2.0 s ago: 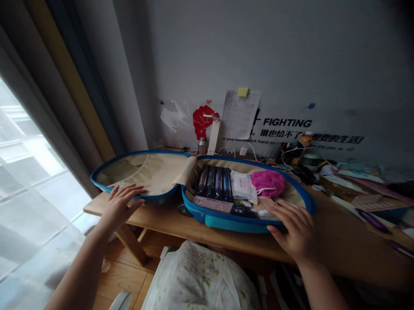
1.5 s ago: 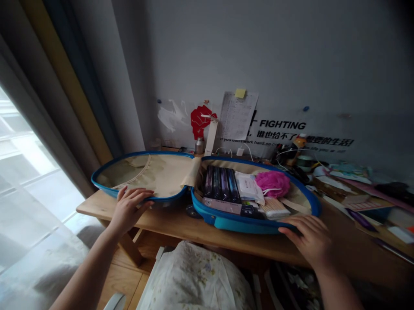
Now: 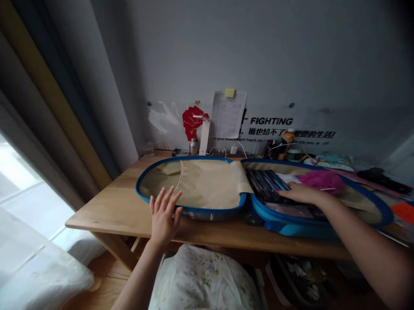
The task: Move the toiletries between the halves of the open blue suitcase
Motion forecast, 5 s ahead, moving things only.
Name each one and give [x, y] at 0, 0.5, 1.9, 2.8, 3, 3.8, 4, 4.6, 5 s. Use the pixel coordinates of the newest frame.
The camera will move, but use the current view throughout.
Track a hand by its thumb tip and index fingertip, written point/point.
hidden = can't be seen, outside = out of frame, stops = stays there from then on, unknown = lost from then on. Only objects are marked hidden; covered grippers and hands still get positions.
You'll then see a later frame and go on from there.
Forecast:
toothbrush multipack: [272, 188] [282, 175] [182, 176] stops
white plastic packet: [290, 179] [290, 179] [290, 179] [290, 179] [290, 179] [290, 183] [289, 176] [174, 186] [168, 195]
left hand: [179, 206]/[182, 192] [169, 203]/[168, 189] [168, 203]/[168, 190] [167, 203]/[168, 190] [168, 203]/[168, 190] [168, 202]/[168, 190] [167, 203]/[168, 189] [169, 203]/[157, 186] [170, 204]/[157, 186]
right hand: [274, 185]/[287, 187] [286, 170]/[294, 162] [184, 178]/[185, 178] [219, 161]/[219, 157] unknown

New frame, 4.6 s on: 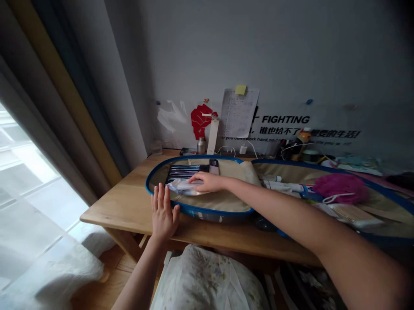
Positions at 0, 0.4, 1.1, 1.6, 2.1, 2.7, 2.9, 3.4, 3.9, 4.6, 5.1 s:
white plastic packet: [183, 186] [177, 195] [185, 194] stops
pink bath pouf: [340, 189] [340, 189] [340, 189] [336, 180] [334, 176] [187, 164] [166, 172] [161, 176] [165, 176] stops
right hand: [196, 189]/[187, 183] [179, 197]/[171, 195] [180, 185]/[179, 175] unknown

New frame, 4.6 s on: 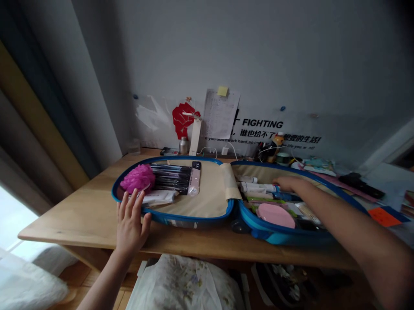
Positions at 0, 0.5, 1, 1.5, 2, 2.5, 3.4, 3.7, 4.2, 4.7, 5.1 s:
toothbrush multipack: [175, 177] [175, 177] [175, 177] [175, 177] [175, 177] [167, 171] [175, 175] stops
toothpaste tube: [277, 189] [275, 187] [266, 158] [174, 182] [165, 192] stops
right hand: [271, 187]/[272, 186] [271, 185]/[272, 184] [269, 155]/[269, 156] [175, 183]/[175, 176] [158, 189]/[159, 186] [162, 184]/[164, 180] [263, 187]/[265, 187] [263, 193]/[268, 192] [266, 197]/[266, 195] [281, 232]/[265, 200] [277, 225]/[261, 197]

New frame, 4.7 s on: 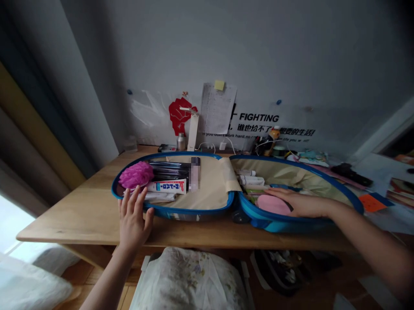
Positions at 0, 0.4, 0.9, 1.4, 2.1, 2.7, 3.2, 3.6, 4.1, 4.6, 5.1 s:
pink oval case: [274, 204] [269, 201] [268, 200] [210, 175] [187, 200] [188, 198] stops
green and pink sachet: hidden hidden hidden hidden hidden hidden hidden [266, 198] [265, 197] [266, 195] [226, 162]
right hand: [278, 220]/[263, 191] [274, 214]/[259, 189] [271, 212]/[256, 187] [212, 186]/[206, 169] [180, 205]/[178, 203] [176, 205]/[179, 205] [198, 170]/[198, 172] [255, 186]/[256, 185] [275, 205]/[271, 201] [278, 198]/[280, 198] [231, 168]/[224, 162]

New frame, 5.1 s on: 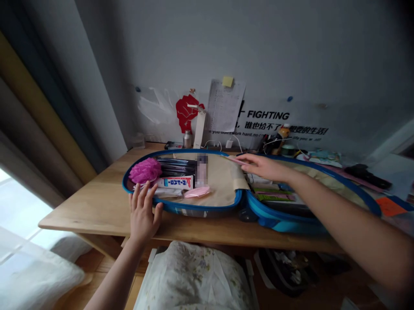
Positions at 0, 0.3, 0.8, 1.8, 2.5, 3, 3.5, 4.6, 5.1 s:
green and pink sachet: [234, 160] [197, 179] [194, 190] [202, 186] stops
green and pink sachet: [275, 197] [275, 197] [275, 197] [275, 197] [269, 196] [268, 200] [268, 179] [191, 192] [199, 190]
right hand: [239, 166]/[232, 160] [205, 182]/[197, 180] [202, 189]/[192, 192] [269, 182]/[266, 181] [281, 198]/[277, 197] [276, 197]/[276, 200] [270, 181]/[272, 184] [195, 190]/[192, 193] [196, 180]/[193, 184]

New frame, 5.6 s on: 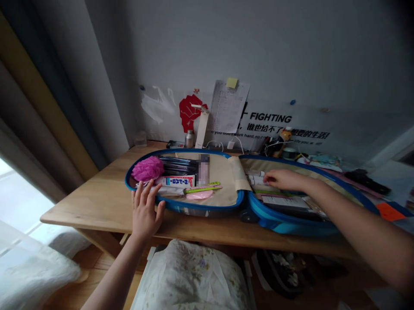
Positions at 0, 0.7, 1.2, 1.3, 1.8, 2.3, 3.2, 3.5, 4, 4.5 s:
green and pink sachet: [268, 192] [269, 193] [272, 168] [259, 163] [198, 189] [193, 190] [198, 189] [198, 190] [204, 188] [204, 188]
right hand: [267, 182]/[262, 182] [280, 199]/[277, 196] [272, 175]/[267, 172] [261, 171]/[255, 163] [203, 190]/[194, 188] [197, 192]/[190, 192] [209, 193]/[204, 189] [208, 192]/[202, 188] [234, 146]/[229, 146] [274, 178]/[265, 178]

